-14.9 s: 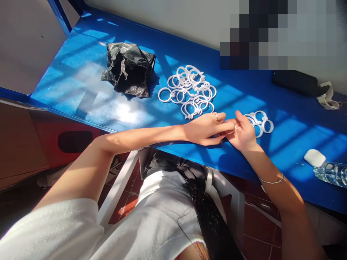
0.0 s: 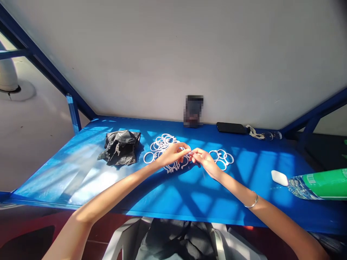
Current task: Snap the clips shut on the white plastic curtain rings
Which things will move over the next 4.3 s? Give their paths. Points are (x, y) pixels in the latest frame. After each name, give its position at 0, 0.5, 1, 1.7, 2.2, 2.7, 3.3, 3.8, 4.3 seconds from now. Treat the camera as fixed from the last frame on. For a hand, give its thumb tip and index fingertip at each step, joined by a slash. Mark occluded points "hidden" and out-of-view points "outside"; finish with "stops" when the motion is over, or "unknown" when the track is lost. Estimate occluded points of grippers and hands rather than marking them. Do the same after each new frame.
white plastic curtain ring: (190, 155) (192, 154) (185, 160) stops
white plastic curtain ring: (214, 155) (214, 155) (208, 151) (203, 154) (197, 154) (204, 146) (210, 155) (208, 157) (190, 146)
white plastic curtain ring: (221, 154) (221, 154) (221, 154) (221, 154) (221, 154) (221, 154) (221, 154) (221, 154) (206, 145)
left hand: (194, 149)/(190, 152) (194, 149)/(187, 161) (185, 151)/(183, 155) unknown
right hand: (191, 153)/(190, 156) (193, 151)/(198, 160) (205, 147)/(204, 150) (202, 156)/(202, 159) (198, 159)/(199, 160) (209, 152)/(207, 152) (210, 149)/(213, 161) (210, 151)/(218, 162) (207, 149)/(205, 145)

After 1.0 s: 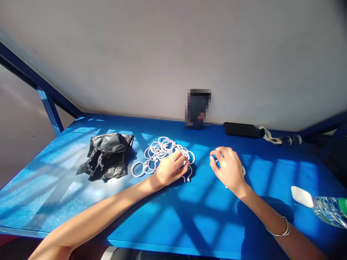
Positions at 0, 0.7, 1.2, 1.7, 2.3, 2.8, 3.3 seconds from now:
white plastic curtain ring: (215, 160) (208, 163) (202, 166) (213, 161) (219, 173) (217, 175) (193, 160)
white plastic curtain ring: (231, 166) (231, 166) (231, 166) (231, 166) (231, 166) (231, 166) (212, 153)
right hand: (212, 156)/(210, 159) (207, 166)/(207, 170) (203, 173)/(205, 174) (221, 173)/(216, 168) (222, 168)/(224, 180) (221, 168)/(229, 179) (215, 162)/(212, 154)

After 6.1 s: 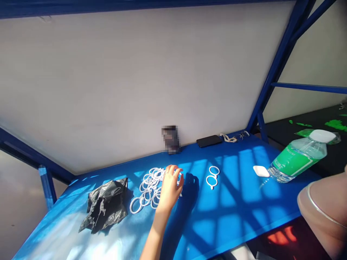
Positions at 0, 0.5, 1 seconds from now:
white plastic curtain ring: (211, 181) (209, 182) (185, 175)
left hand: (178, 177)/(183, 174) (206, 186)/(208, 186) (184, 175)/(186, 179)

